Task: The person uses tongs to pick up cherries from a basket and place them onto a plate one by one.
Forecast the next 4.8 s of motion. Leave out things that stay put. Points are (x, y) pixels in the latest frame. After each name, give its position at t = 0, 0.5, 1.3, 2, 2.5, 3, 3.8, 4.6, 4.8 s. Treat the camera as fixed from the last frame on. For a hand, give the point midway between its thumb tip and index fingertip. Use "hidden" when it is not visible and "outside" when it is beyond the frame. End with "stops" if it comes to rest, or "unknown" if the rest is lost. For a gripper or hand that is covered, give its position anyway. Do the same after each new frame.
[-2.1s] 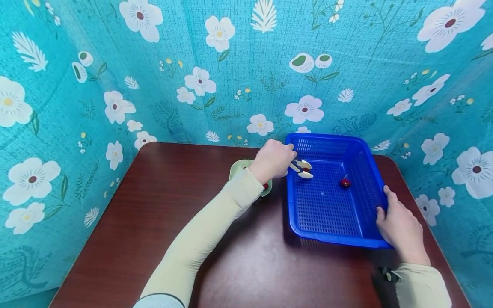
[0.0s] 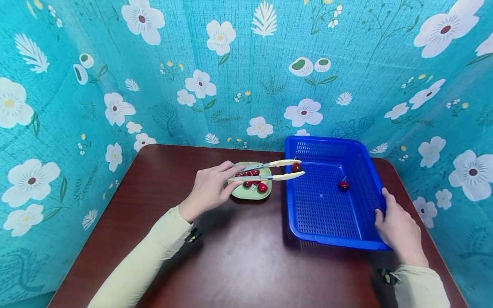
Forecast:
metal tongs with cream tips: (262, 173) (243, 175) (226, 187) (225, 190) (228, 183) (244, 168) (296, 175) (316, 178) (316, 181)
dark red cherry: (297, 168) (276, 167) (256, 182) (255, 187) stops
left hand: (249, 175) (231, 178) (216, 190) (217, 193) (219, 186) (236, 173) (292, 176) (315, 177) (315, 178)

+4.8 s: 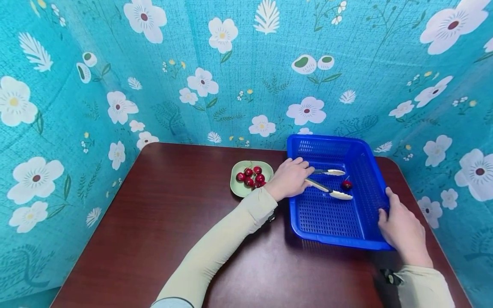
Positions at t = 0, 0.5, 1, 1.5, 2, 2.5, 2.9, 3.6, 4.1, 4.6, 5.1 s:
metal tongs with cream tips: (319, 180) (321, 181) (323, 182) (324, 180) (322, 175) (314, 175) (306, 172) (280, 172) (265, 174) (249, 174) (255, 175)
bright red cherry with stem: (347, 184) (347, 184) (350, 186) (354, 183) (357, 179) (353, 177) (344, 172) (319, 171) (304, 172) (292, 173) (299, 171)
left hand: (318, 177) (320, 178) (320, 178) (321, 177) (318, 173) (307, 172) (295, 170) (270, 172) (253, 175) (238, 177) (244, 177)

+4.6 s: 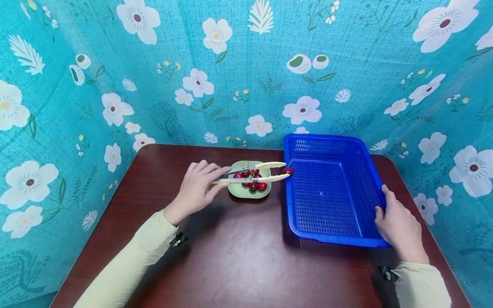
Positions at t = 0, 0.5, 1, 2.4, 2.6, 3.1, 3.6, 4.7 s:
metal tongs with cream tips: (246, 175) (252, 175) (256, 172) (298, 199) (297, 198) (305, 177) (296, 175) (265, 174)
bright red cherry with stem: (288, 172) (295, 171) (302, 194) (302, 201) (302, 200) (330, 183) (334, 177) (307, 170)
left hand: (234, 177) (240, 177) (250, 174) (294, 191) (292, 191) (298, 175) (285, 174) (252, 176)

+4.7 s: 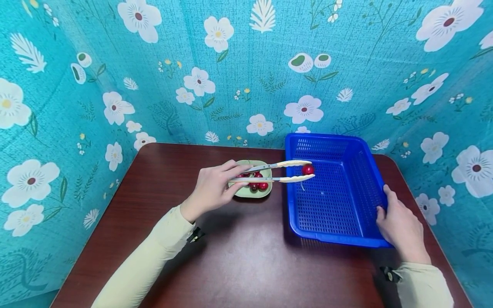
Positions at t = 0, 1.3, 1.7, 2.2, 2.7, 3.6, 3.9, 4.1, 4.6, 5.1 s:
metal tongs with cream tips: (267, 174) (220, 178) (214, 185) (211, 187) (213, 187) (217, 173) (212, 169) (208, 166) (197, 162) (187, 161)
bright red cherry with stem: (308, 169) (255, 170) (244, 180) (240, 181) (239, 183) stops
left hand: (253, 176) (209, 181) (203, 188) (200, 190) (202, 190) (204, 181) (201, 177) (198, 175) (188, 171) (178, 171)

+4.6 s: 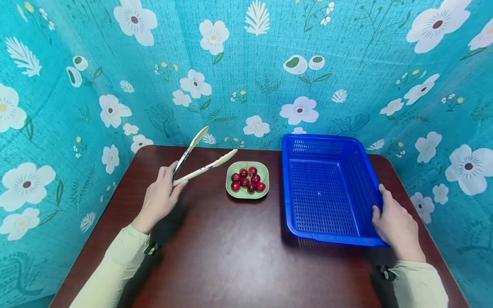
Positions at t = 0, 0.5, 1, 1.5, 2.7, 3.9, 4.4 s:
metal tongs with cream tips: (194, 163) (184, 162) (177, 168) (175, 172) (178, 178) (180, 183) (180, 183)
left hand: (185, 172) (175, 172) (170, 177) (169, 180) (172, 185) (176, 198) unknown

